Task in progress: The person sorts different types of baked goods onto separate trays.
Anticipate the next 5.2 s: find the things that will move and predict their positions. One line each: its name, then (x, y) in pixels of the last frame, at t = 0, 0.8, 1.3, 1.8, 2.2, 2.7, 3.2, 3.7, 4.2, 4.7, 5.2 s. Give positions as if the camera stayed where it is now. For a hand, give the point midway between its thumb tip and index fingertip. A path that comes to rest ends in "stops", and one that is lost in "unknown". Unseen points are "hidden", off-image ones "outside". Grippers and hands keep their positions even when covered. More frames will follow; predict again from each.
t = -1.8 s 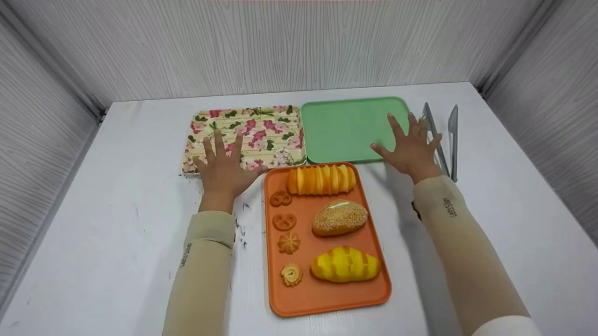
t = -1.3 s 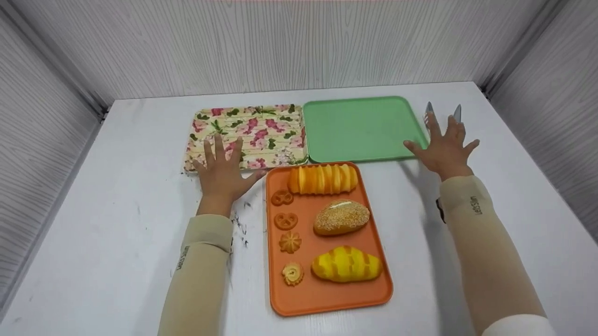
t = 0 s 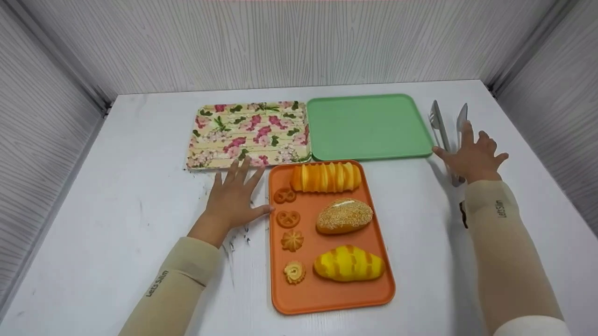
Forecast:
metal serving tongs: (453, 140) (452, 138) (450, 138) (450, 137) (457, 139) (471, 135) (463, 131) (446, 131) (410, 144) (390, 164) (384, 172)
right hand: (446, 129) (446, 132) (449, 135) (451, 136) (461, 133) (474, 131) (462, 125) (447, 131) (416, 147) (396, 166) (390, 171)

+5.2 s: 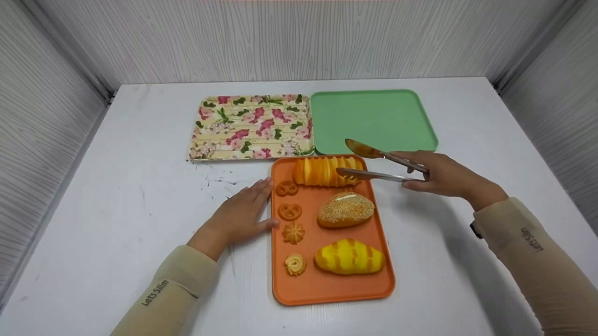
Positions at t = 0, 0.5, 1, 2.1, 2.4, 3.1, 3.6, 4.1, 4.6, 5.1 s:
metal serving tongs: (387, 166) (383, 171) (382, 171) (383, 153) (388, 142) (403, 131) (415, 128) (424, 130) (426, 131) (430, 129)
orange ridged striped loaf: (328, 172) (328, 172) (329, 171) (332, 143) (342, 126) (367, 112) (388, 109) (399, 110) (402, 112) (403, 113)
right hand: (392, 166) (389, 169) (389, 172) (392, 158) (396, 147) (407, 138) (419, 135) (427, 136) (430, 136) (434, 134)

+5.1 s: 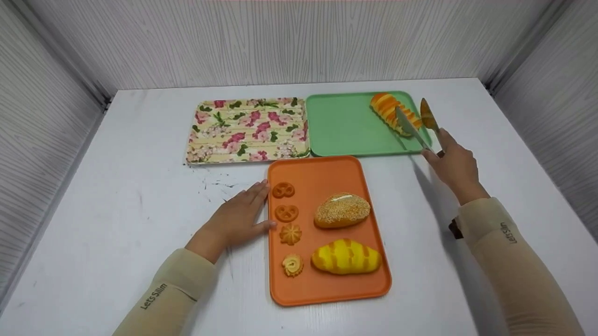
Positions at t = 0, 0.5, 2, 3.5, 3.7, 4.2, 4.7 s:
metal serving tongs: (423, 130) (421, 125) (401, 161) (395, 202) (394, 205) (393, 209) (392, 203)
right hand: (427, 134) (426, 132) (412, 168) (404, 203) (403, 206) (403, 209) (404, 203)

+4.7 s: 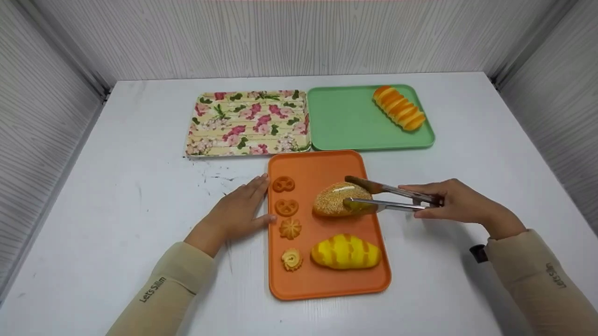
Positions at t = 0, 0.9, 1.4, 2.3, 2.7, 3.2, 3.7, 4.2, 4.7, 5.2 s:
metal serving tongs: (393, 198) (388, 155) (392, 136) (393, 123) (391, 121) (391, 123) (395, 121) (400, 119) (401, 125) (398, 150)
sesame bread roll: (342, 200) (341, 146) (351, 123) (363, 106) (362, 105) (364, 112) stops
right hand: (405, 199) (398, 163) (398, 145) (398, 129) (395, 127) (394, 128) (397, 127) (404, 125) (406, 133) (404, 156)

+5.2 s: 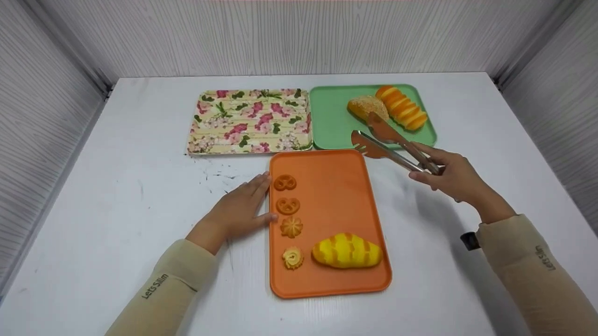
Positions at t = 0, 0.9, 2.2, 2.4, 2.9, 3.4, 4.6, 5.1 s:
metal serving tongs: (400, 149) (403, 199) (396, 245) (395, 245) (392, 233) (390, 185) (373, 118) (371, 128)
yellow striped croissant: (348, 251) (348, 251) (348, 251) (347, 251) (344, 238) (338, 178) (338, 105) (342, 119)
right hand: (406, 155) (413, 202) (410, 242) (408, 241) (407, 232) (405, 190) (379, 126) (378, 135)

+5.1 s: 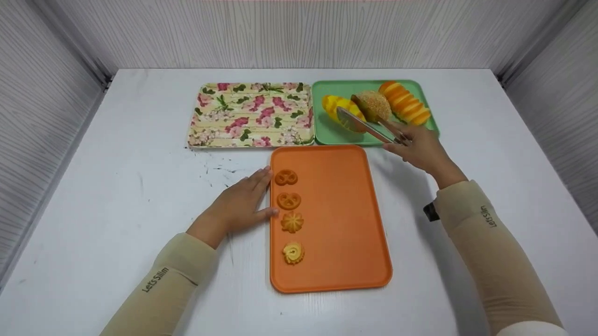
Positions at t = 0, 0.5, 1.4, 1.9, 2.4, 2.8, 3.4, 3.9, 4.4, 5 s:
metal serving tongs: (374, 123) (375, 130) (382, 118) (369, 121) (350, 141) (341, 155) (330, 166) (324, 169) (319, 170) (316, 171)
right hand: (380, 130) (380, 133) (387, 126) (373, 129) (357, 145) (348, 157) (347, 177) (339, 178) (335, 178) (329, 175)

